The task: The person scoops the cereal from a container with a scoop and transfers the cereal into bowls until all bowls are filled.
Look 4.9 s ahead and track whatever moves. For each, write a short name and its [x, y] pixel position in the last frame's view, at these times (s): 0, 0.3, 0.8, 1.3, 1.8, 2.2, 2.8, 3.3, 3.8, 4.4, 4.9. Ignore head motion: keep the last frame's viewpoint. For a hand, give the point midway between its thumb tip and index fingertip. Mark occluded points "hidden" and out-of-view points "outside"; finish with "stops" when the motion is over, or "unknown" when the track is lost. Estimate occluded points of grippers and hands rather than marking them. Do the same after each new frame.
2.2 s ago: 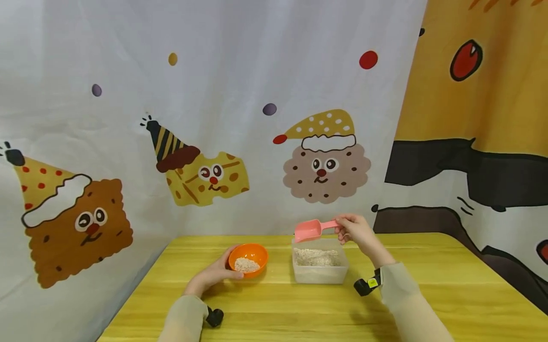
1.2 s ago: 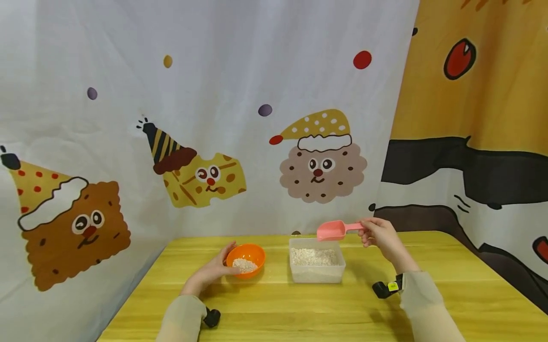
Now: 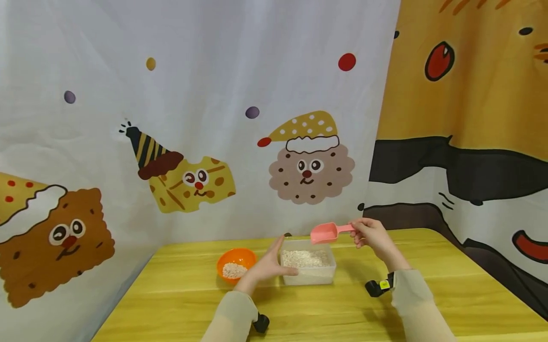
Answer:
pink plastic scoop: [328, 232] [327, 235] [329, 234] [330, 236] [327, 240] [325, 242] [321, 247] [319, 250] [313, 252] [307, 253] [307, 253]
right hand: [353, 225] [351, 226] [350, 224] [349, 222] [342, 225] [339, 227] [336, 233] [338, 241] [332, 244] [322, 245] [326, 243]

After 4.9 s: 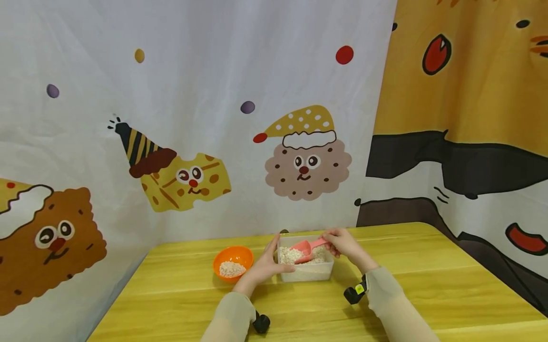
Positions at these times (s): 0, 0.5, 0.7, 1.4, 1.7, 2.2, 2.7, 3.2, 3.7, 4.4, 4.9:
pink plastic scoop: [305, 250] [305, 247] [306, 243] [309, 235] [308, 235] [309, 235] [308, 236] stops
right hand: [323, 239] [327, 237] [328, 234] [332, 227] [332, 227] [332, 227] [331, 228] stops

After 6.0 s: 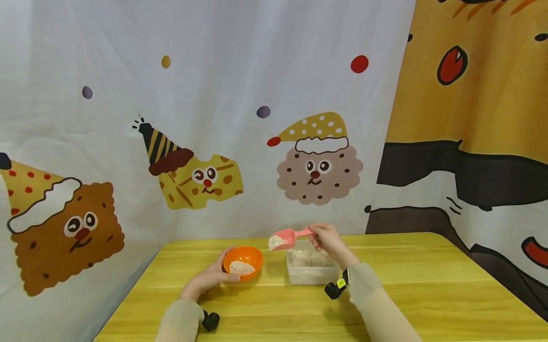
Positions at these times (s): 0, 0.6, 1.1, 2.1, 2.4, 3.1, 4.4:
pink plastic scoop: [286, 238] [275, 242] [268, 246] [262, 248] [263, 247] [288, 238] [323, 235]
right hand: [308, 229] [295, 230] [286, 233] [273, 237] [273, 234] [308, 227] [346, 225]

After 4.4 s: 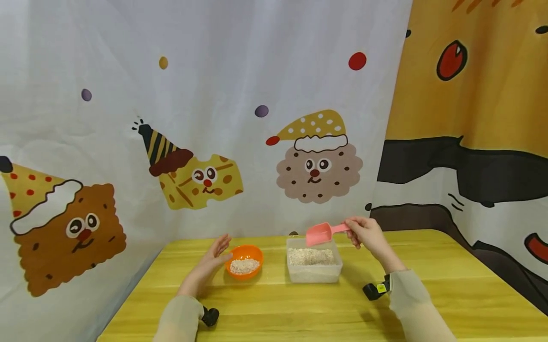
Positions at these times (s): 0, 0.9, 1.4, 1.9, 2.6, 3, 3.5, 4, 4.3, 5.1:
pink plastic scoop: [323, 234] [325, 234] [327, 236] [327, 239] [326, 244] [322, 247] [315, 249] [309, 250] [308, 250] [316, 239]
left hand: [231, 245] [284, 232] [299, 243] [299, 249] stops
right hand: [346, 224] [348, 224] [347, 226] [345, 228] [337, 232] [338, 235] [334, 239] [325, 243] [323, 242] [339, 232]

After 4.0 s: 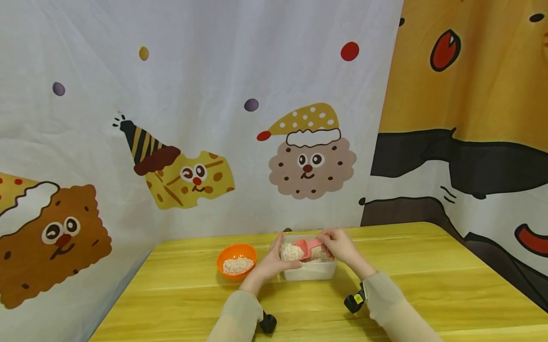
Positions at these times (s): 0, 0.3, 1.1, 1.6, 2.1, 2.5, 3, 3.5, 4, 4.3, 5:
pink plastic scoop: [303, 248] [302, 248] [310, 236] [314, 229] [314, 230] [314, 230] [314, 231] [313, 231] [313, 231] [311, 233] [303, 232]
right hand: [319, 240] [317, 239] [333, 229] [339, 223] [339, 223] [340, 223] [339, 223] [338, 224] [338, 225] [336, 226] [328, 224]

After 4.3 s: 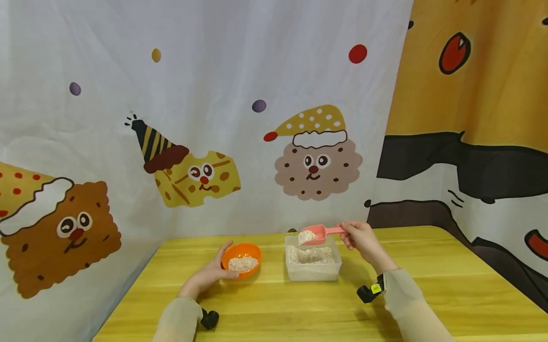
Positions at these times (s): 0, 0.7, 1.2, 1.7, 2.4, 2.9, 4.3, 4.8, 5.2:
pink plastic scoop: [316, 234] [308, 233] [288, 232] [272, 235] [255, 238] [250, 240] [255, 238] [282, 231] [309, 228]
right hand: [341, 227] [333, 225] [312, 225] [295, 225] [276, 227] [268, 228] [267, 225] [302, 219] [332, 217]

